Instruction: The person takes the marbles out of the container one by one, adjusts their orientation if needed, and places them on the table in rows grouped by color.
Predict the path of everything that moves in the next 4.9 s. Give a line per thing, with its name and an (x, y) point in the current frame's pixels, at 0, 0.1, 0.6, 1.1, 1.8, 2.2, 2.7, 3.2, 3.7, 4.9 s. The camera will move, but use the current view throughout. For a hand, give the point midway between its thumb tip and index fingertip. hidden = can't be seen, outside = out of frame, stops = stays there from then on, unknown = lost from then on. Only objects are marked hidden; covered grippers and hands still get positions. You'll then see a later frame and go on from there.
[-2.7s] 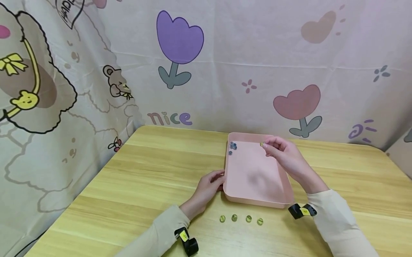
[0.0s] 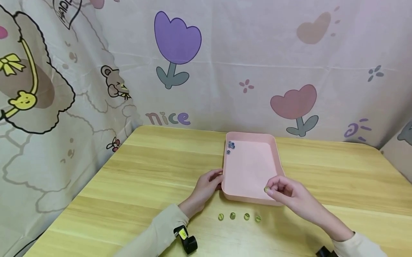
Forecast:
yellow glass marble: (267, 190) (267, 191) (269, 198) (274, 201) (276, 210) (275, 221) (276, 224) stops
right hand: (265, 193) (266, 194) (269, 202) (274, 205) (275, 214) (276, 226) (273, 229) (271, 226) stops

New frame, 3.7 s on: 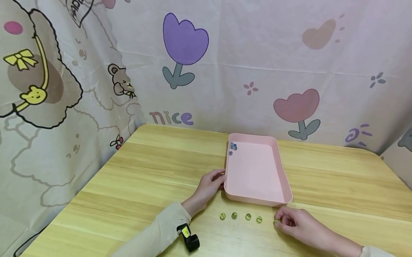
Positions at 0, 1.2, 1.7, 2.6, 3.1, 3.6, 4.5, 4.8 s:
right hand: (273, 226) (270, 227) (271, 226) (277, 227) (287, 225) (298, 193) (264, 161) (257, 157)

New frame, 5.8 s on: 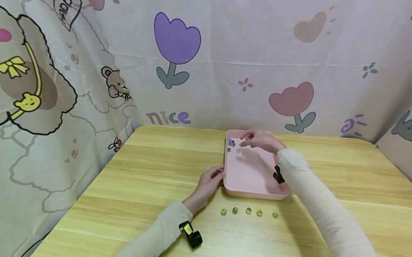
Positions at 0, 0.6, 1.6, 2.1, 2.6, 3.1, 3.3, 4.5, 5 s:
blue glass marble: (229, 150) (229, 150) (229, 149) (229, 150) (229, 147) (232, 144) (232, 144) (228, 140) (230, 136)
right hand: (238, 144) (231, 146) (226, 149) (225, 151) (227, 149) (228, 147) (227, 147) (227, 143) (227, 137)

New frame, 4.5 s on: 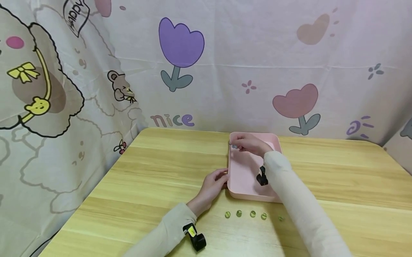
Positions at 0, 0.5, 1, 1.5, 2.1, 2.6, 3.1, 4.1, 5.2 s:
blue glass marble: (231, 142) (233, 138) (237, 139) (240, 142) (242, 153) (251, 160) (250, 163) (248, 167) (243, 181)
right hand: (230, 145) (230, 139) (234, 141) (237, 145) (240, 155) (246, 163) (246, 166) (244, 170) (238, 184)

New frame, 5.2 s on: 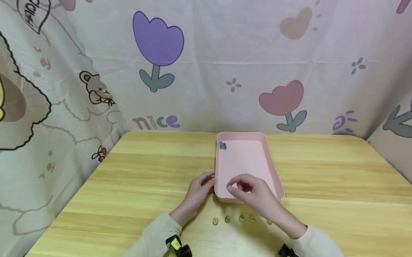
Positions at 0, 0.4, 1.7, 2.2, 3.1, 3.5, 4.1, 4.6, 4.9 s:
blue glass marble: (229, 187) (226, 193) (224, 218) (219, 234) (213, 238) stops
right hand: (224, 190) (220, 196) (220, 221) (215, 239) (205, 243) stops

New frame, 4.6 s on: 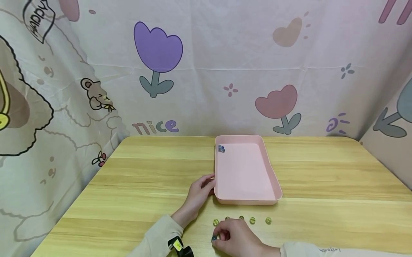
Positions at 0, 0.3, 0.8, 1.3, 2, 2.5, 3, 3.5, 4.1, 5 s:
right hand: (208, 246) (208, 245) (207, 244) (208, 245) (207, 244) (215, 245) (222, 249) (229, 181) (242, 152) (248, 154)

